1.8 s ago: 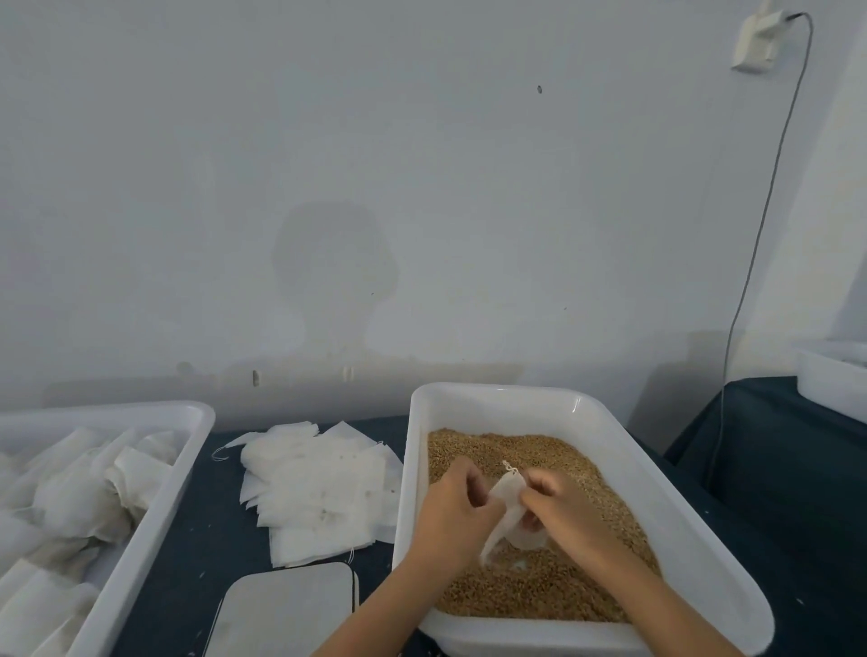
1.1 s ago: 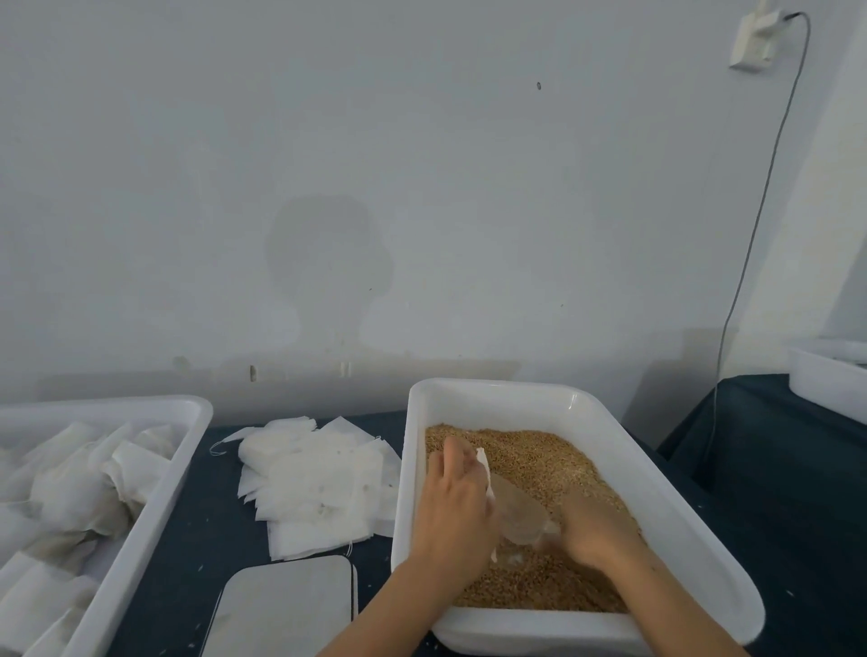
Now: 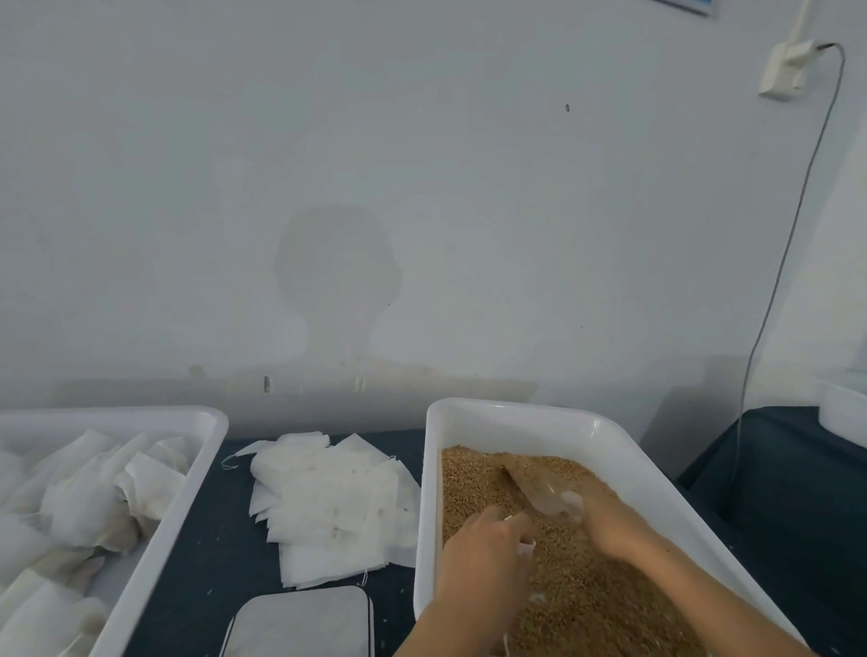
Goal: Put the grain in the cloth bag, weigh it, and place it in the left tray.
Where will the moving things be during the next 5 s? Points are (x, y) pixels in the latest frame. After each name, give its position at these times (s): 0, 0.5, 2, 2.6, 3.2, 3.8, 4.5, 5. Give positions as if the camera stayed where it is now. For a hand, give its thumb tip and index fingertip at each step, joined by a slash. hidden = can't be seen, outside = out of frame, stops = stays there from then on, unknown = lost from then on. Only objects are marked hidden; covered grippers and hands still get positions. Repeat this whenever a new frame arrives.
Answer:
white cloth drawstring bag: (523, 562) (506, 542) (486, 510) (478, 518) (487, 560) (491, 511) (421, 505) (303, 613)
clear plastic scoop: (545, 492) (612, 497) (611, 604) (589, 564) (579, 511) (566, 554) (557, 563) (550, 570)
left hand: (527, 530)/(529, 530) (517, 519)/(517, 515) (484, 488)/(485, 488) (483, 493)/(475, 500) (502, 522)/(495, 517) (479, 469)/(476, 479) (413, 480)/(382, 441) (300, 592)/(271, 598)
right hand: (577, 511)/(568, 483) (685, 522)/(699, 529) (670, 584)/(663, 576) (664, 576)/(660, 565) (646, 519)/(640, 508) (605, 579)/(603, 551) (429, 481)/(424, 478) (317, 569)/(335, 607)

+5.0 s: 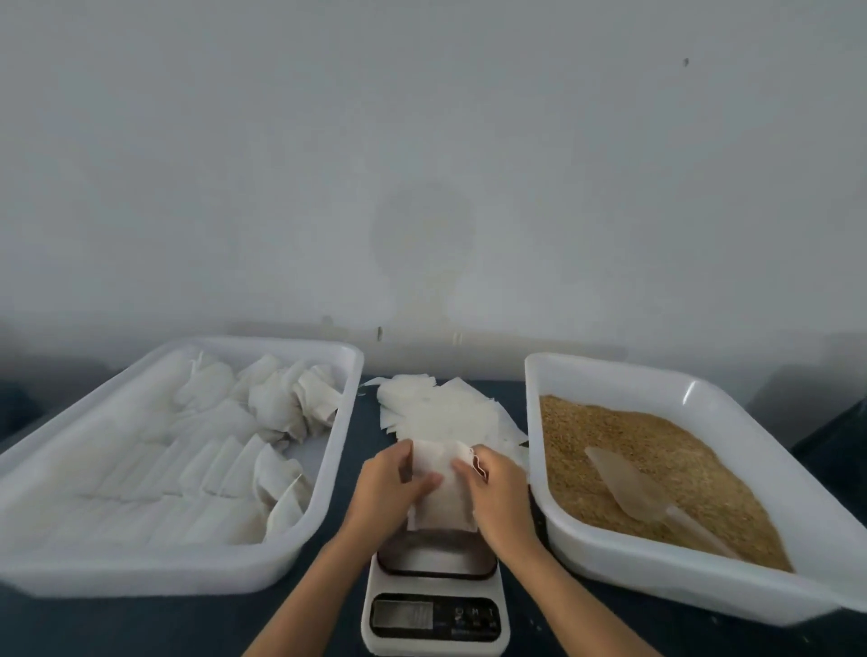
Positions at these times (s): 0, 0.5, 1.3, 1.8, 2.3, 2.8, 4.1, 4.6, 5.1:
white cloth drawstring bag: (442, 488) (442, 494) (442, 494) (442, 493) (409, 426) (273, 420) (266, 438) stops
white cloth drawstring bag: hidden hidden hidden hidden hidden hidden (448, 422) (476, 361) (626, 410)
left hand: (440, 473)/(418, 475) (391, 454)/(388, 449) (368, 465)/(377, 460) (429, 471)/(416, 452) (405, 400)/(398, 406) (262, 407)/(257, 414) (384, 392)/(388, 390) (434, 373)/(425, 373) (594, 392)/(594, 402)
right hand: (452, 459)/(469, 485) (482, 466)/(473, 450) (490, 476)/(477, 464) (456, 472)/(457, 450) (409, 401)/(406, 384) (278, 408)/(280, 384) (465, 423)/(460, 419) (497, 338)/(504, 351) (664, 391)/(634, 399)

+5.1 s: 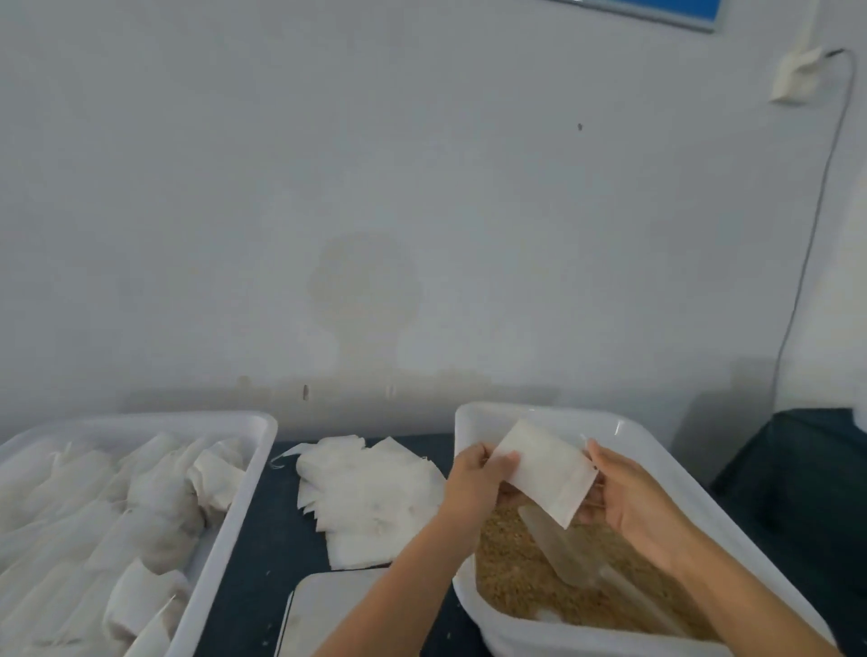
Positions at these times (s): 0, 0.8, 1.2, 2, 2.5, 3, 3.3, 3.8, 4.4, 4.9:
white cloth drawstring bag: (547, 470) (571, 515) (568, 520) (568, 549) (588, 538) (543, 556) (527, 508) (523, 508) (527, 507) (541, 530)
clear plastic scoop: (583, 564) (583, 564) (583, 564) (583, 564) (583, 564) (572, 548) (596, 543) (582, 520) (566, 493) (609, 504)
left hand: (514, 453)/(515, 463) (597, 522)/(577, 527) (584, 500)/(569, 526) (559, 521)/(563, 517) (609, 574)/(579, 571) (530, 490)/(531, 494) (529, 508)/(527, 493) (512, 506)/(529, 494) (515, 502)/(531, 499) (536, 516)/(543, 518)
right hand: (580, 448)/(555, 457) (568, 492)/(553, 501) (570, 488)/(547, 504) (584, 528)/(596, 531) (585, 522)/(601, 528) (589, 568)/(590, 543) (641, 547)/(637, 551) (609, 509)/(625, 519) (586, 503)/(592, 508) (662, 517)/(664, 516)

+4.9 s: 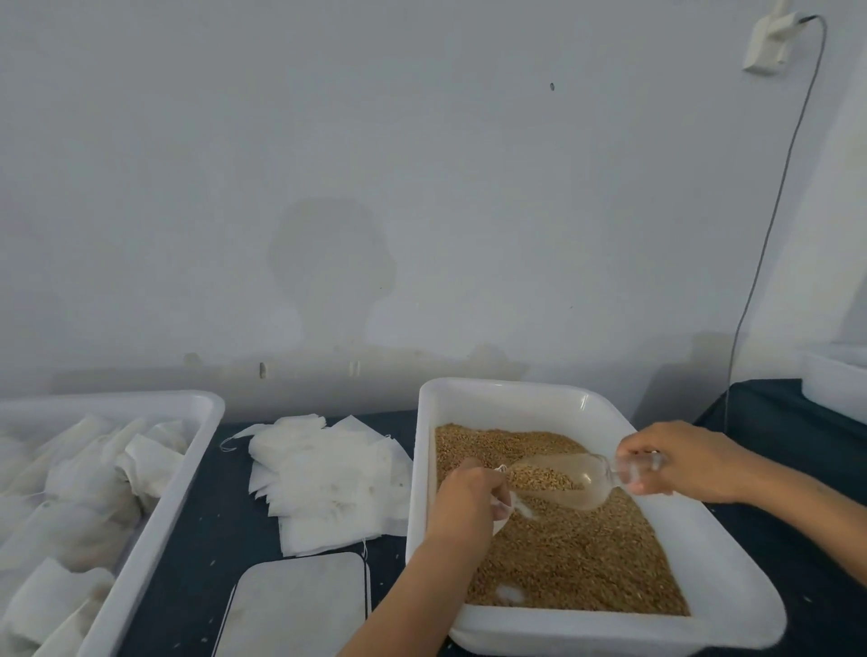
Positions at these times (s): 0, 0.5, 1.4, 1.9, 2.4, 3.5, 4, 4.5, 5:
white cloth drawstring bag: (503, 507) (507, 521) (511, 554) (504, 533) (502, 487) (497, 489) (397, 484) (298, 592) (303, 588)
clear plastic scoop: (572, 480) (577, 480) (576, 467) (571, 449) (545, 520) (524, 521) stops
left hand: (498, 493)/(505, 494) (503, 500)/(507, 493) (515, 513)/(517, 506) (501, 484)/(511, 480) (485, 445)/(491, 448) (485, 471)/(469, 476) (384, 431)/(371, 451) (292, 554)/(267, 576) (242, 543)/(248, 537)
right hand: (623, 491)/(626, 489) (633, 486)/(629, 480) (627, 457)/(625, 451) (622, 445)/(630, 438) (543, 519)/(546, 518) (505, 455)/(523, 476) (419, 433)/(431, 464) (332, 532)/(337, 565) (345, 548)/(336, 536)

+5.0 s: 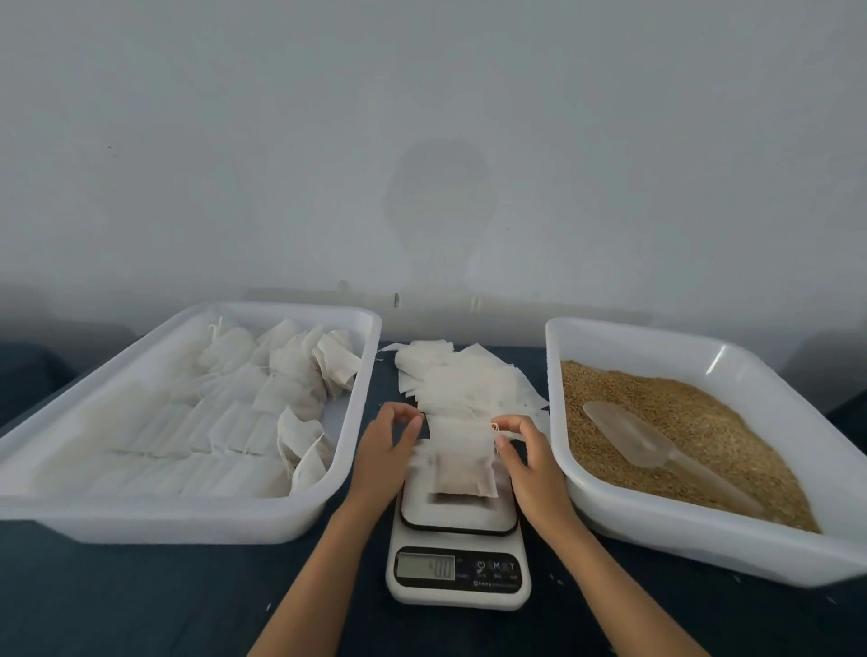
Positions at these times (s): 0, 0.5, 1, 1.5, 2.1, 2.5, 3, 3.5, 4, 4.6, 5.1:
white cloth drawstring bag: (462, 459) (462, 459) (464, 459) (477, 442) (657, 416) (684, 435) (687, 435) (699, 434) (664, 456) (594, 396) (462, 448)
left hand: (415, 419)/(418, 417) (393, 426)/(403, 423) (461, 421)/(465, 414) (479, 400)/(470, 404) (640, 382)/(630, 377) (663, 406)/(660, 398) (654, 407)/(639, 417) (651, 414)/(649, 426) (688, 412)/(686, 420) (569, 369)/(571, 376) (443, 420)/(435, 429)
right hand: (495, 436)/(489, 426) (507, 449)/(499, 436) (486, 435)/(488, 418) (468, 429)/(476, 400) (661, 436)/(659, 393) (692, 475)/(682, 433) (692, 437)/(698, 427) (703, 431)/(709, 421) (655, 459)/(660, 442) (598, 370)/(602, 364) (463, 423)/(478, 431)

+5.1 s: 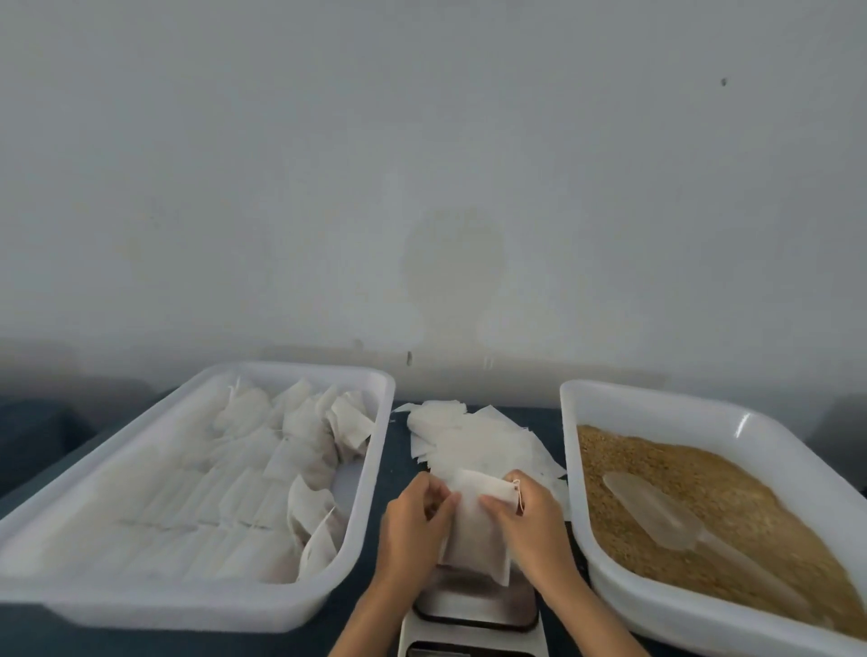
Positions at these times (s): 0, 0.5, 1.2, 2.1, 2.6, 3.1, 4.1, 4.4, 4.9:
white cloth drawstring bag: (477, 524) (477, 530) (477, 530) (420, 421) (324, 467) (322, 453) (326, 459) stops
left hand: (457, 494)/(449, 504) (432, 501)/(429, 486) (401, 510)/(402, 493) (414, 383)/(404, 385) (318, 448)/(321, 450) (312, 430)/(308, 411) (518, 461)/(494, 472) (528, 479)/(511, 466) (539, 430)/(537, 440)
right hand: (478, 497)/(494, 506) (497, 498)/(495, 476) (528, 519)/(521, 502) (425, 385)/(432, 360) (343, 470)/(353, 458) (347, 457)/(351, 445) (582, 451)/(562, 454) (586, 456)/(562, 459) (590, 459)/(564, 455)

